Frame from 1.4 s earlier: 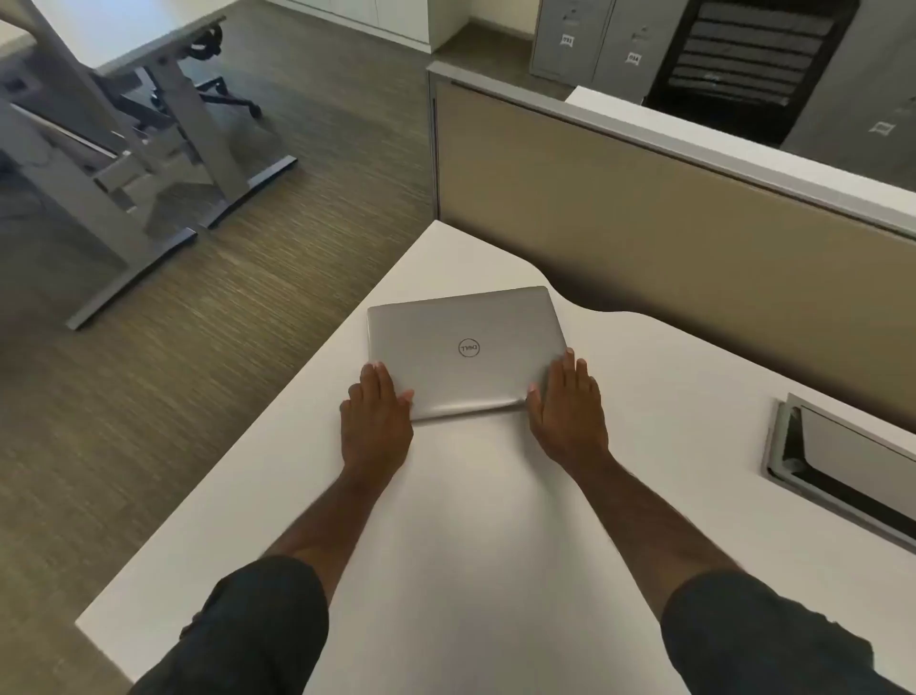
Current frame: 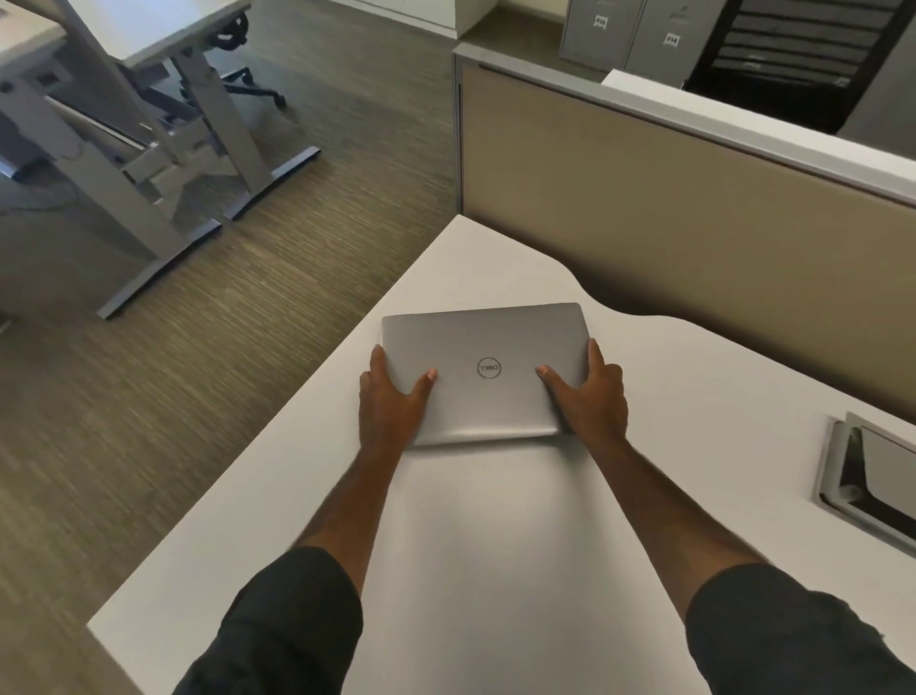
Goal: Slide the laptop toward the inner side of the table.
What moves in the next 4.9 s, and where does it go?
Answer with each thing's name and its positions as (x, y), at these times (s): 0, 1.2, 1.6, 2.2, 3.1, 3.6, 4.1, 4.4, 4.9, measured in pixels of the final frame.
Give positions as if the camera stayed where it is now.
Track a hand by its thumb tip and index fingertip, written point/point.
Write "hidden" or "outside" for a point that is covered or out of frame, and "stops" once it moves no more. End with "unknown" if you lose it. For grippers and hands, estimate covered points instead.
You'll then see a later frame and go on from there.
silver Dell laptop: (490, 371) (551, 601) (577, 680) outside outside outside outside outside outside
left hand: (432, 372)/(376, 350) (472, 597)/(400, 541) (494, 674)/(418, 602) outside/(442, 657) outside/(441, 671) outside/(462, 666) outside/(457, 643) outside/(463, 631) outside/(522, 610)
right hand: (541, 367)/(592, 345) (627, 608)/(697, 564) (657, 692)/(729, 642) outside outside outside outside outside outside

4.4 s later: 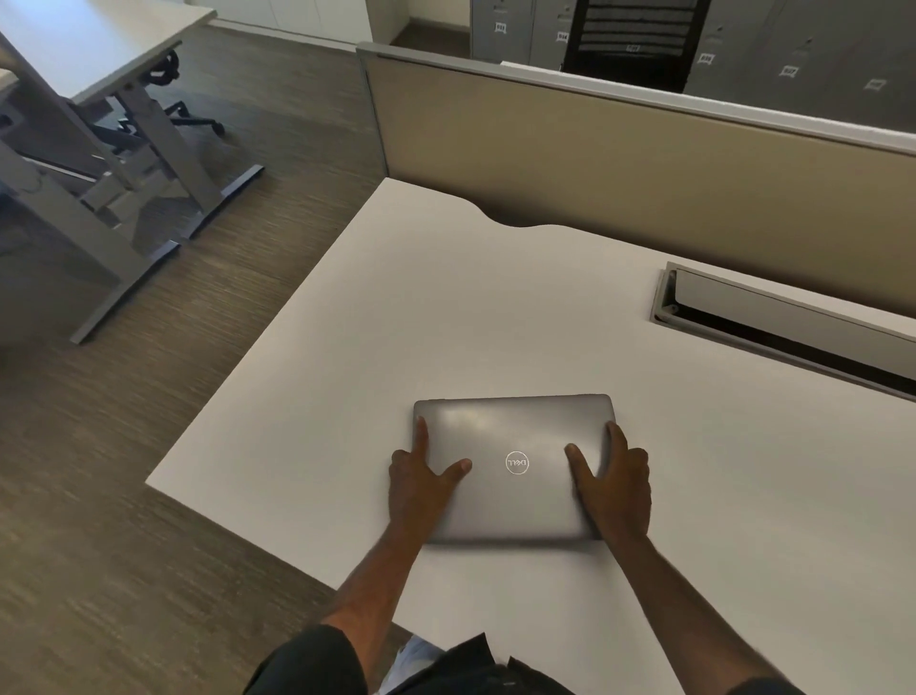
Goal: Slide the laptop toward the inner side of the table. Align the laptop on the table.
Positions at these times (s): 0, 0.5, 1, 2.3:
silver Dell laptop: (517, 466) (540, 470) (547, 483) (549, 488)
left hand: (470, 460)/(417, 419) (492, 450)/(453, 396) (504, 458)/(471, 399) (488, 448)/(462, 407)
right hand: (571, 448)/(611, 429) (599, 472)/(648, 463) (616, 500)/(658, 491) (625, 511)/(661, 502)

